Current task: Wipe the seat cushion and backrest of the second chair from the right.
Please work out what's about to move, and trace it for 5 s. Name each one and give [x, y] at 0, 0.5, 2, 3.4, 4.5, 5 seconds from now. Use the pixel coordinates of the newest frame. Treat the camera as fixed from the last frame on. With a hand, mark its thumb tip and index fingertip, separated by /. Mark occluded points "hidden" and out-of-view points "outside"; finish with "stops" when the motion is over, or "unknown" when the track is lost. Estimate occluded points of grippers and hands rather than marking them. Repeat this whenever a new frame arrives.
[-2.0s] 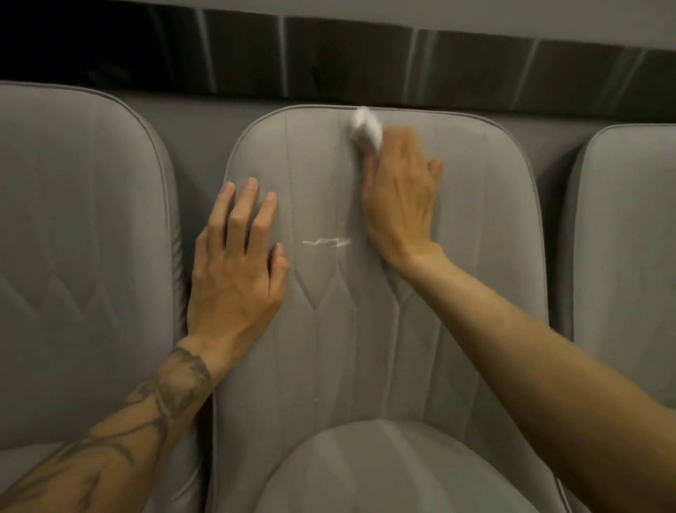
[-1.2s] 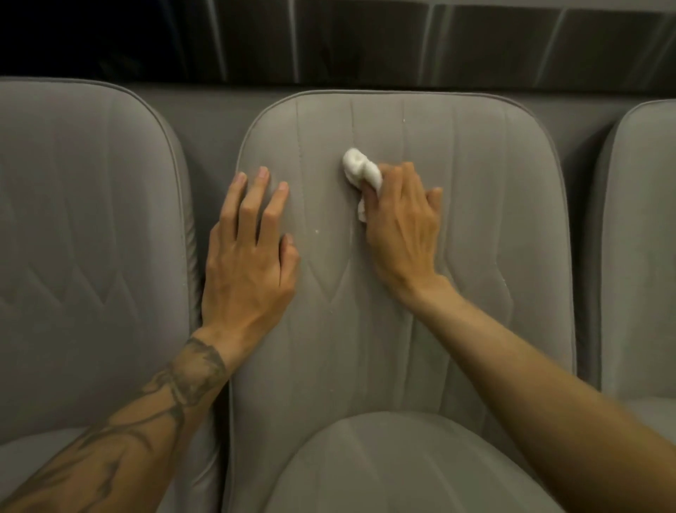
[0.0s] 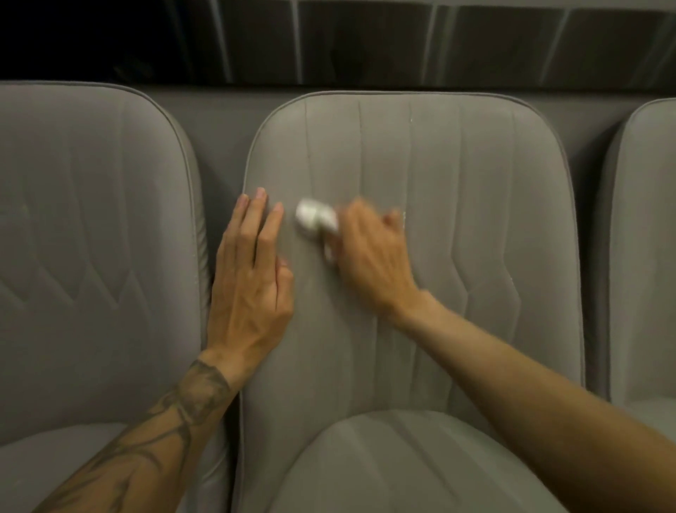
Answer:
white cleaning cloth: [322, 220] [360, 182] [323, 195] outside outside outside
left hand: [275, 257]/[271, 202] [273, 258]/[270, 204] [271, 358]/[272, 314] outside outside outside
right hand: [333, 225]/[339, 222] [369, 193]/[374, 189] [330, 204]/[336, 208] outside outside outside

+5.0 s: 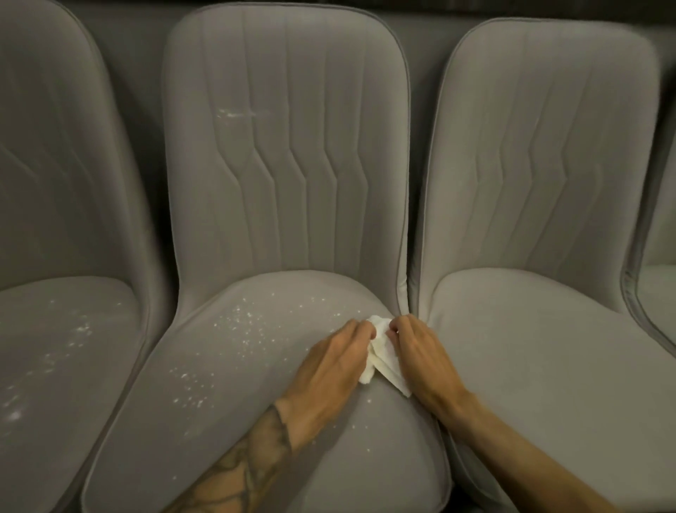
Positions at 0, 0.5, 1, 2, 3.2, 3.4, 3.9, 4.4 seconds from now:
white cleaning cloth: [383, 350] [365, 375] [370, 353] [371, 338] [347, 322] [345, 325] [344, 318] [334, 322]
left hand: [364, 349]/[372, 339] [321, 383]/[331, 378] [240, 368]/[241, 374] [203, 370]/[209, 373] [200, 372]/[210, 371] stops
right hand: [393, 335]/[395, 341] [371, 352]/[372, 342] [358, 338]/[375, 331] [371, 316]/[380, 313] [342, 304]/[350, 294] [340, 313]/[343, 296] [345, 304]/[343, 291] [331, 307]/[329, 304]

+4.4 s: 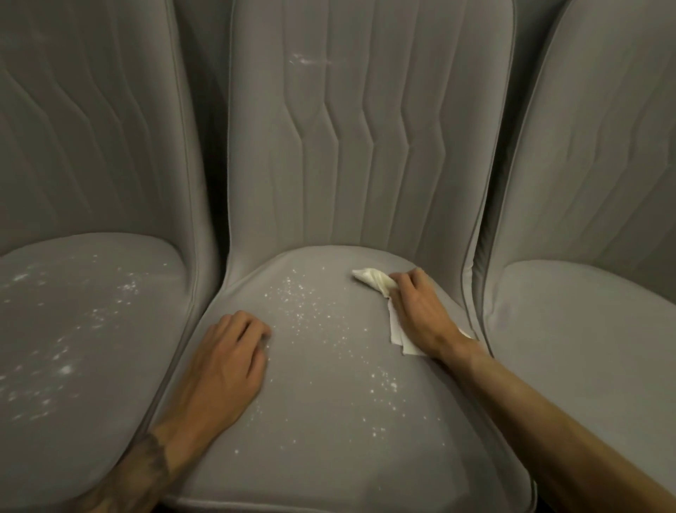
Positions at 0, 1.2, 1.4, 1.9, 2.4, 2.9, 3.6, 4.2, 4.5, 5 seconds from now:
white cleaning cloth: [393, 304] [386, 287] [345, 298] [320, 289] [292, 293] [285, 290] [268, 314] [352, 332] [354, 369] [347, 385]
left hand: [256, 346]/[264, 345] [222, 317]/[225, 313] [218, 319]/[224, 309] [209, 313]/[231, 303] [212, 315]/[228, 301] [213, 317]/[225, 305] [211, 321]/[222, 307] stops
right hand: [392, 287]/[387, 284] [395, 272]/[394, 266] [343, 286]/[345, 281] [320, 276]/[322, 272] [292, 283]/[287, 275] [285, 277]/[280, 269] [265, 306]/[261, 294] [351, 320]/[348, 312] [351, 359]/[354, 349] [349, 376]/[348, 367]

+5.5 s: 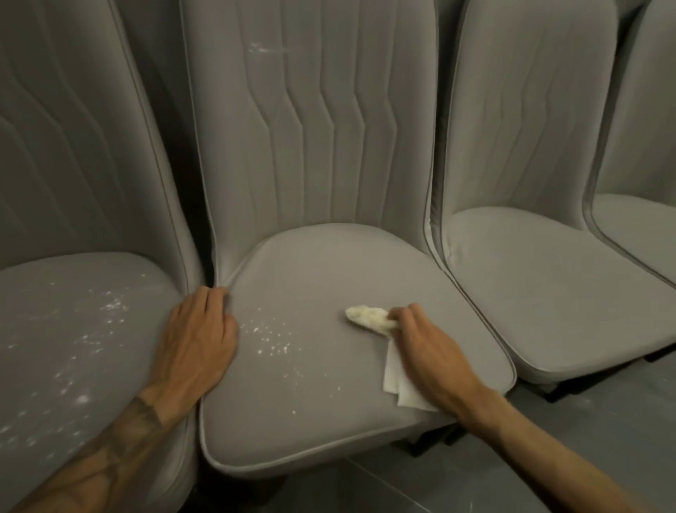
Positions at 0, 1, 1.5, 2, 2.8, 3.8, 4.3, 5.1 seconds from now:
white cleaning cloth: [392, 344] [293, 297] [254, 326] [241, 385] [248, 405] [380, 253] [277, 257] [307, 167]
left hand: [222, 318]/[221, 308] [205, 341]/[207, 331] [186, 343]/[197, 329] [191, 354]/[194, 325] [187, 354]/[191, 326] [206, 307]/[207, 300] [238, 271]/[231, 269] [238, 187]/[225, 161]
right hand: [395, 329]/[390, 320] [296, 280]/[293, 278] [250, 311]/[242, 305] [236, 376]/[228, 365] [248, 391]/[240, 384] [390, 241]/[388, 241] [279, 242]/[271, 238] [316, 152]/[315, 149]

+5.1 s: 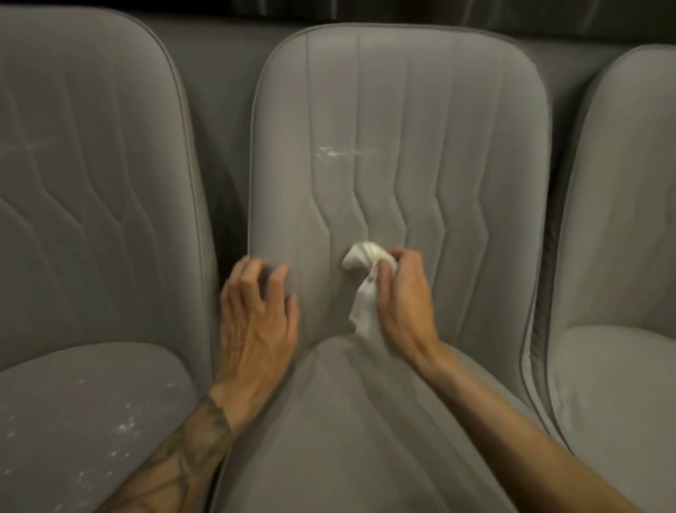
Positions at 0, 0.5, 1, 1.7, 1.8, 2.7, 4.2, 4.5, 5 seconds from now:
white cleaning cloth: [370, 280] [452, 141] [447, 88] [439, 144] [456, 98] [446, 116] [415, 168] [426, 107] [406, 100]
left hand: [285, 297]/[275, 268] [296, 200]/[287, 156] stops
right hand: [382, 263]/[382, 260] [466, 141]/[469, 126] [465, 75]/[468, 61] [450, 140]/[457, 127] [474, 85]/[483, 74] [467, 90]/[471, 102] [418, 171]/[431, 157] [434, 105]/[447, 90] [412, 101]/[422, 94]

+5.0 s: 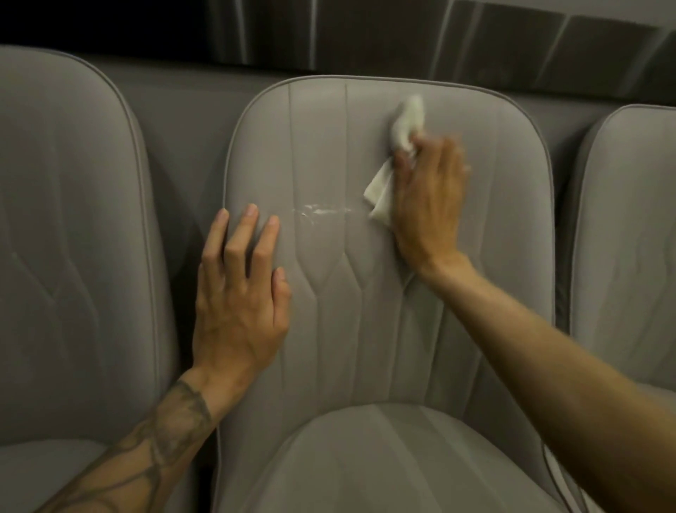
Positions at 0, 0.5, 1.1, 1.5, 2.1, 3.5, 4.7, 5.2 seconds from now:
white cleaning cloth: [399, 153] [353, 199] [327, 206] [318, 209] [303, 158] [319, 268] [359, 254] [323, 280]
right hand: [407, 155]/[416, 148] [362, 204]/[367, 197] [337, 200]/[344, 197] [327, 201]/[335, 196] [312, 145]/[323, 144] [317, 273]/[332, 267] [375, 248]/[383, 250] [333, 279]/[342, 284]

